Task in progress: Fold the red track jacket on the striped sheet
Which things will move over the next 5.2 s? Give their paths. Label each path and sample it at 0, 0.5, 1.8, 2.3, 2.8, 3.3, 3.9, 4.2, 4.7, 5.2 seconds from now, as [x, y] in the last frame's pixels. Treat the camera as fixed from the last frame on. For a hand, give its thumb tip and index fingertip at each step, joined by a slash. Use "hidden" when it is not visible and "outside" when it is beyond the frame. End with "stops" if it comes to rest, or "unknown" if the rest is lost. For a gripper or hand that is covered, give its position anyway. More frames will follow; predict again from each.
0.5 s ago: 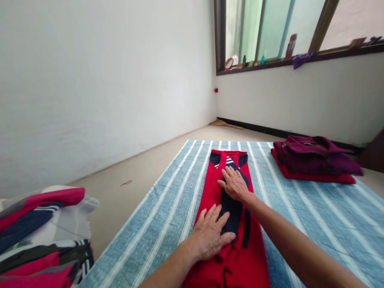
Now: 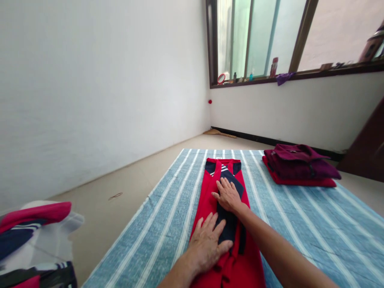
left hand: [231, 242]/[226, 222] [230, 243]/[227, 219] [199, 211]/[199, 208] [199, 212]/[197, 208] [202, 216]/[199, 210] stops
right hand: [213, 194]/[217, 182] [218, 205]/[219, 195] [222, 218]/[221, 210] stops

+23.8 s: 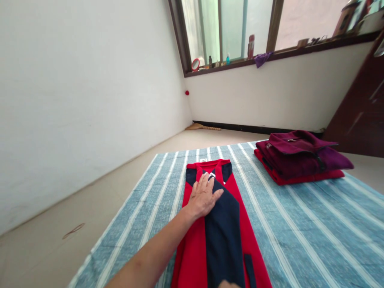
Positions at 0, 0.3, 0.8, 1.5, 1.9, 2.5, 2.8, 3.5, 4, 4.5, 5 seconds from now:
red and navy track jacket: [216, 226] [216, 242] [222, 269] outside [224, 273] [221, 267] [219, 262] stops
left hand: [221, 190]/[214, 179] [227, 210]/[218, 190] outside/[218, 256] outside outside outside outside outside outside outside outside

